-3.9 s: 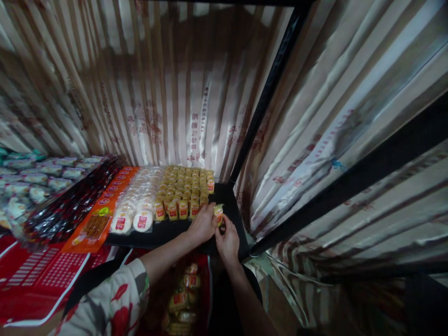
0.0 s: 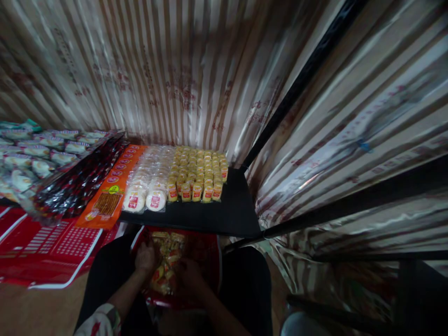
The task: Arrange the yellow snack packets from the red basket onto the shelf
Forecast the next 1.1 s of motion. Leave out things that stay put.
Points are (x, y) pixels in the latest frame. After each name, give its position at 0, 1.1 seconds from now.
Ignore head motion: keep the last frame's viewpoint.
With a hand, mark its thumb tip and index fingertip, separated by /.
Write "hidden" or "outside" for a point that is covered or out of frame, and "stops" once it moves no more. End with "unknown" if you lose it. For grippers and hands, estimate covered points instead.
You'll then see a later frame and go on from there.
right hand: (180, 268)/(175, 268) (234, 220)/(231, 212)

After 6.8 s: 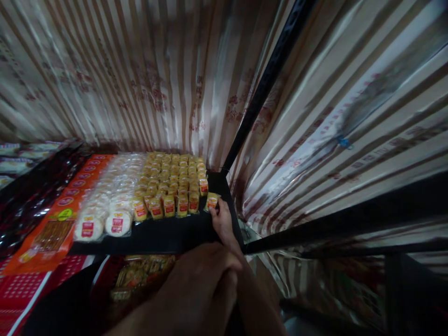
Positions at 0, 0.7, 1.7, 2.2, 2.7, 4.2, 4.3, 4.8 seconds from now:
yellow snack packet with red label: (211, 202) (203, 190) stops
yellow snack packet with red label: hidden hidden hidden hidden hidden (199, 240) (199, 240) (210, 219)
left hand: (227, 279)/(232, 273) (199, 233)/(205, 231) (175, 277)/(186, 274) (132, 309)/(143, 298) (134, 313)/(151, 291) (191, 249)/(191, 229) (195, 252)/(192, 235) (196, 242)/(197, 227)
right hand: (212, 207)/(213, 199) (205, 196)/(206, 185) (206, 221)/(209, 208) (148, 317)/(142, 312) unknown

